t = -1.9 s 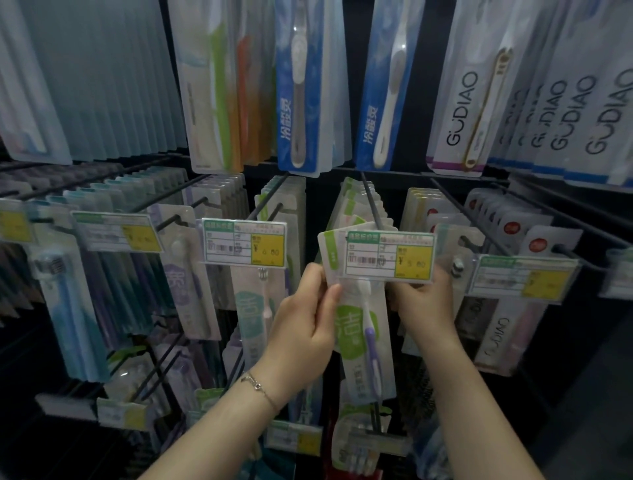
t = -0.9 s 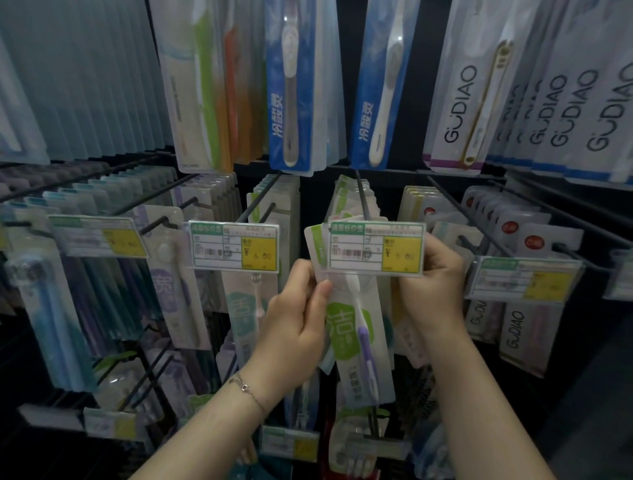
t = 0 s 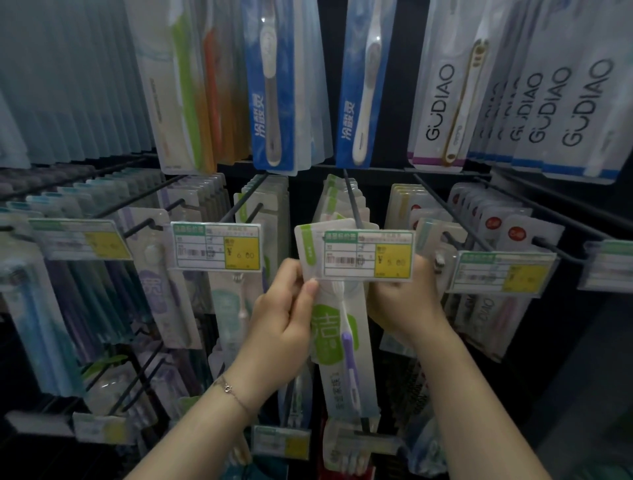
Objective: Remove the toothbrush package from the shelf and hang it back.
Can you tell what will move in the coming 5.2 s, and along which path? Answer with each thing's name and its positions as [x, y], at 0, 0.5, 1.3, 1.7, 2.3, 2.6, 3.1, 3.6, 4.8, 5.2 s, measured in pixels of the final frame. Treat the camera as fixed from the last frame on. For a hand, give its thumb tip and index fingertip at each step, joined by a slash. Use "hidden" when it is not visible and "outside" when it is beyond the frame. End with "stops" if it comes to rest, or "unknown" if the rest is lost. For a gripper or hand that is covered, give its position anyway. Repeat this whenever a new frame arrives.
green package with purple toothbrush: [339, 320] [352, 325] [366, 319] [389, 308] [387, 309] [394, 312] [387, 309] [392, 309] [382, 318] [383, 320]
yellow toothbrush package: [379, 304] [392, 332] [407, 325] [423, 314] [398, 335] [397, 338] [397, 342] [397, 344] [383, 346] [394, 337]
left hand: [316, 278]/[328, 287] [325, 279]/[342, 280] [332, 279]/[345, 269] [354, 272]/[360, 257] [357, 272]/[319, 238] [379, 258]/[355, 206] [356, 234]/[354, 244] [360, 252]/[341, 216] [362, 212]/[349, 238] [392, 255]/[351, 224]
right hand: [358, 264]/[352, 256] [389, 273]/[384, 259] [423, 292]/[425, 299] [436, 294]/[434, 298] [455, 296]/[450, 293] [456, 296]/[450, 292] [458, 295]/[451, 293] [458, 295]/[449, 292] [433, 308]/[429, 299] [436, 314]/[433, 311]

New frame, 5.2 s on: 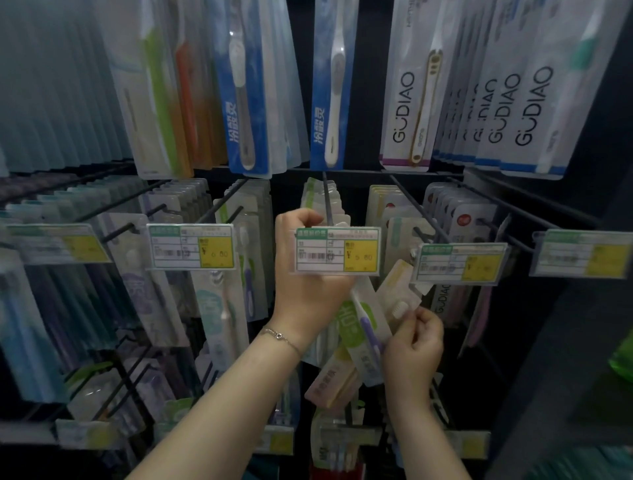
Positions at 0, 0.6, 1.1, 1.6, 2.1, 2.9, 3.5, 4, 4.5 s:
green package with purple toothbrush: [356, 313] [320, 305] [320, 305] [320, 305] [320, 305] [320, 305] [320, 305] [320, 305] [325, 311]
yellow toothbrush package: [374, 332] [426, 336] [438, 343] [441, 327] [433, 306] [422, 308] [399, 260] stops
left hand: [365, 251]/[324, 223] [342, 303]/[293, 266] [410, 329]/[404, 306] [404, 284]/[413, 277] [404, 263]/[409, 255] [394, 261]/[389, 247] [365, 310]/[367, 307] [285, 253]/[294, 239] [307, 261]/[312, 249]
right hand: [413, 308]/[410, 305] [464, 324]/[467, 318] [455, 294]/[456, 285] [436, 275]/[429, 259] [436, 258]/[429, 247] [438, 272]/[431, 263] [391, 293]/[380, 282] [343, 255]/[336, 243] [346, 245]/[339, 240]

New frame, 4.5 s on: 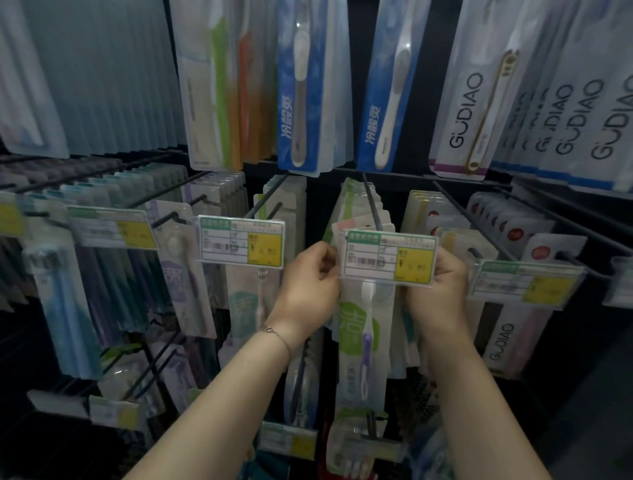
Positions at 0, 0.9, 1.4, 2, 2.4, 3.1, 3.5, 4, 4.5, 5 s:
green package with purple toothbrush: [364, 319] [388, 334] [397, 334] [356, 320] [357, 309] stops
pink and teal twin toothbrush package: hidden [421, 322] [433, 330] [333, 271] [315, 317] [264, 351] [117, 382] outside outside outside
left hand: [344, 264]/[349, 252] [353, 276]/[374, 260] [360, 274]/[376, 255] [328, 280]/[333, 281] [302, 303]/[294, 319] [219, 337]/[217, 350] [28, 364]/[17, 370] outside outside outside
right hand: [387, 251]/[384, 246] [384, 230]/[386, 215] [383, 222]/[378, 214] [386, 244]/[382, 240] [405, 274]/[393, 280] [296, 352]/[307, 322] [107, 374]/[106, 366] outside outside outside

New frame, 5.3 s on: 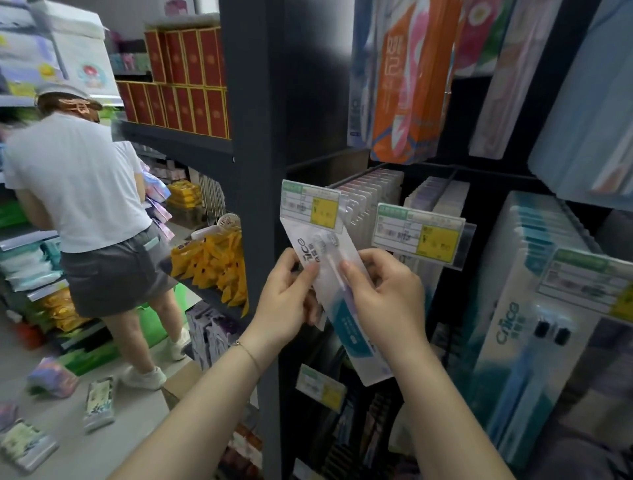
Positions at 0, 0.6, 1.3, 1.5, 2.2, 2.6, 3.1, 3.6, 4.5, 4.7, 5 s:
pink and teal twin toothbrush package: [339, 294] [314, 280] [306, 277] [306, 277] [306, 277] hidden hidden hidden hidden hidden hidden
left hand: [313, 260]/[317, 265] [304, 264]/[290, 249] [401, 302]/[399, 298] [443, 330]/[435, 324] outside outside outside outside outside outside outside
right hand: [345, 257]/[344, 261] [328, 285]/[330, 289] [418, 289]/[419, 304] [458, 316]/[458, 324] outside outside outside outside outside outside outside

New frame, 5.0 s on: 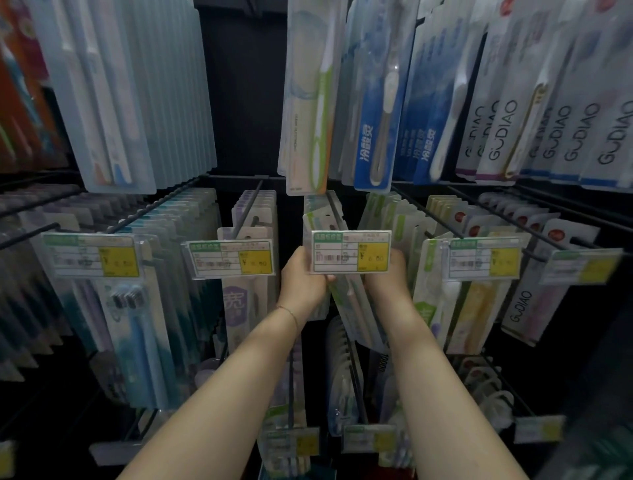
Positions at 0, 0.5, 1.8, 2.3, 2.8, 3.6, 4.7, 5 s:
green package with purple toothbrush: [328, 277] [350, 283] hidden [334, 308] [339, 347] [438, 339] [468, 331] [441, 318]
pale teal package with pink toothbrush: [356, 300] [369, 303] hidden [356, 293] [318, 270] stops
right hand: [356, 250]/[347, 261] [346, 235]/[351, 241] unknown

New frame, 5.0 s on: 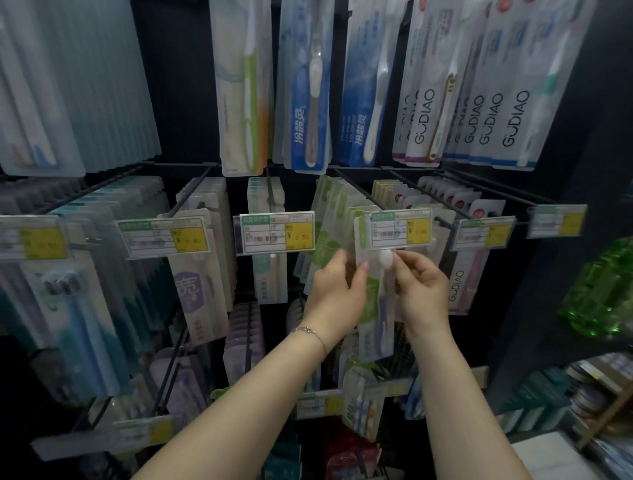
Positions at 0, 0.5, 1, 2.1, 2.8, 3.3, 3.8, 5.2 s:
yellow toothbrush package: [440, 240] [440, 240] [440, 240] [440, 240] [474, 264] [464, 264] [430, 268] [430, 268]
pale green toothbrush package: hidden hidden hidden [398, 280] [413, 264] [410, 252] [408, 297] [280, 301]
left hand: [365, 257]/[362, 268] [351, 267]/[338, 258] [409, 295]/[395, 299] [398, 250]/[397, 240] [406, 243]/[406, 249] [402, 259]/[392, 255] [397, 277]/[394, 288] [254, 277]/[257, 283]
right hand: [391, 254]/[388, 249] [394, 261]/[396, 258] [424, 277]/[423, 281] [437, 246]/[436, 238] [446, 243]/[443, 233] [452, 239]/[454, 233] [457, 251]/[457, 244] [283, 266]/[282, 276]

